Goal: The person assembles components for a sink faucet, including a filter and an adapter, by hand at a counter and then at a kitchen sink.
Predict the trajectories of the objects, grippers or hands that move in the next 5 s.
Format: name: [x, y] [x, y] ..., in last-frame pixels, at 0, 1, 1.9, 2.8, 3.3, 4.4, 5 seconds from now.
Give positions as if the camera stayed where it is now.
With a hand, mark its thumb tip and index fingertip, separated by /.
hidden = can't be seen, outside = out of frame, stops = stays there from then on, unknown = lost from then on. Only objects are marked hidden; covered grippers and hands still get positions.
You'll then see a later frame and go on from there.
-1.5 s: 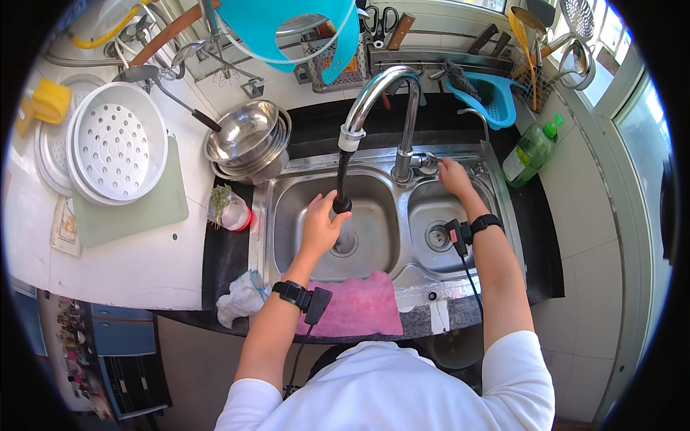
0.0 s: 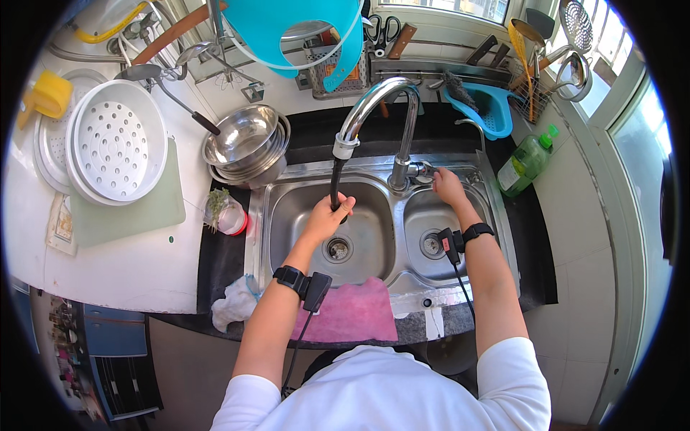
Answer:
small black and metal faucet filter: [427, 303] [427, 303] [427, 303] [427, 303] [427, 303] [417, 285] [397, 275]
left hand: [353, 199]/[346, 208] [353, 201]/[345, 213] [339, 225]/[332, 203] [346, 159]/[337, 141] [345, 158]/[341, 142] [308, 292]/[309, 280] [320, 314]/[313, 304]
right hand: [435, 173]/[436, 176] [432, 173]/[436, 176] [432, 171]/[432, 178] [360, 128]/[356, 143] [335, 128]/[357, 142] [418, 294]/[418, 281] [373, 251]/[367, 242]

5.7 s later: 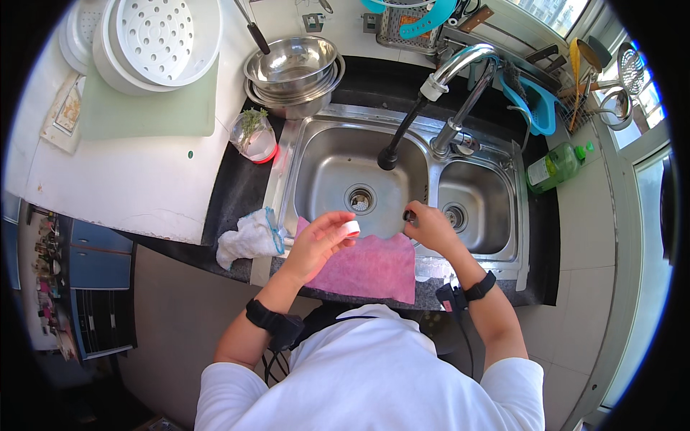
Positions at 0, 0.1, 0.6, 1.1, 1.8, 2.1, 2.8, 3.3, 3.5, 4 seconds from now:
white and red threaded adapter: [351, 228] [349, 224] [369, 225] [374, 229] [372, 227] [369, 213] [369, 216] [370, 210] [366, 210] [363, 204]
small black and metal faucet filter: [410, 217] [406, 218] [395, 226] [399, 229] [395, 225] [387, 229] [390, 214] [388, 209] [387, 208] hidden
left hand: [344, 229]/[351, 213] [338, 221]/[351, 211] [356, 217]/[368, 212] [366, 227]/[373, 216] [369, 231]/[372, 214] [372, 224]/[365, 203] [367, 226]/[372, 200] [365, 222]/[374, 198] [365, 220]/[369, 197] [366, 217]/[365, 190]
right hand: [409, 224]/[409, 211] [399, 229]/[398, 221] [370, 225]/[372, 221] [374, 234]/[375, 225] [372, 232]/[371, 218] [387, 216]/[375, 214] [369, 217]/[368, 213] [365, 215]/[364, 212] [371, 214]/[363, 211] [375, 214]/[362, 210]

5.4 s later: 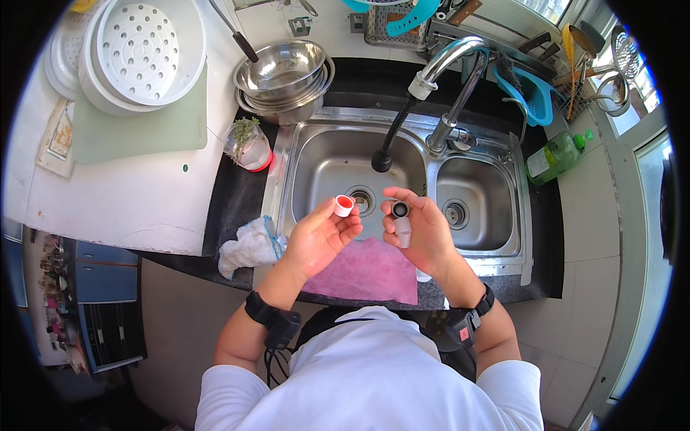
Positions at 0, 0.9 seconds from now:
white and red threaded adapter: [344, 205] [289, 251]
small black and metal faucet filter: [400, 210] [314, 216]
left hand: [329, 198]/[350, 202] [316, 246]/[298, 233]
right hand: [412, 198]/[388, 192] [312, 215]/[307, 204]

